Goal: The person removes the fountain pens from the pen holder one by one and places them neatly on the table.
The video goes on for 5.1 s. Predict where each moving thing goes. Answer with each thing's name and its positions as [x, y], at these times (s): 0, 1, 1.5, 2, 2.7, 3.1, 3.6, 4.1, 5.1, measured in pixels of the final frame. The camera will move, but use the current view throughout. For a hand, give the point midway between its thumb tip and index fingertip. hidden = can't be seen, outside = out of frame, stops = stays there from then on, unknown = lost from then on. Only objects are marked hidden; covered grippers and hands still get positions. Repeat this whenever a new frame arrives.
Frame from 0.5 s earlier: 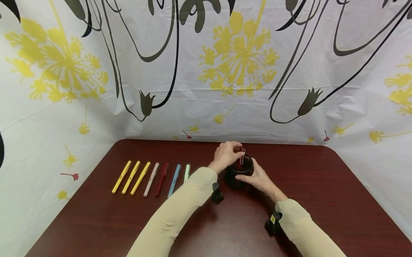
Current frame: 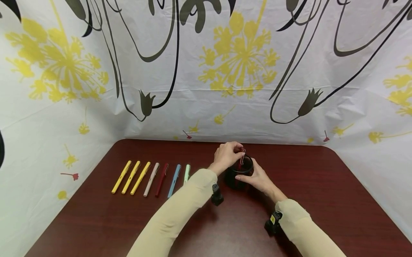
dark red fountain pen: [241, 162] [242, 164] [241, 162] [239, 155] [231, 151] [226, 155] [211, 160] [189, 162] [161, 173]
left hand: [248, 150] [248, 153] [245, 149] [239, 139] [222, 135] [215, 138] [203, 144] [181, 147] [156, 156]

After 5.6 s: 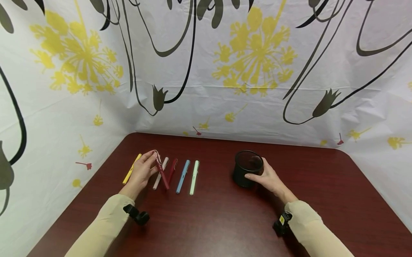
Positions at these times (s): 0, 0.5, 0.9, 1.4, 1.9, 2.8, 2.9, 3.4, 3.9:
dark red fountain pen: [162, 171] [146, 170] [132, 168] [123, 166] [123, 163] hidden hidden hidden hidden
left hand: [159, 152] [145, 150] [134, 148] [129, 145] [130, 149] [137, 153] stops

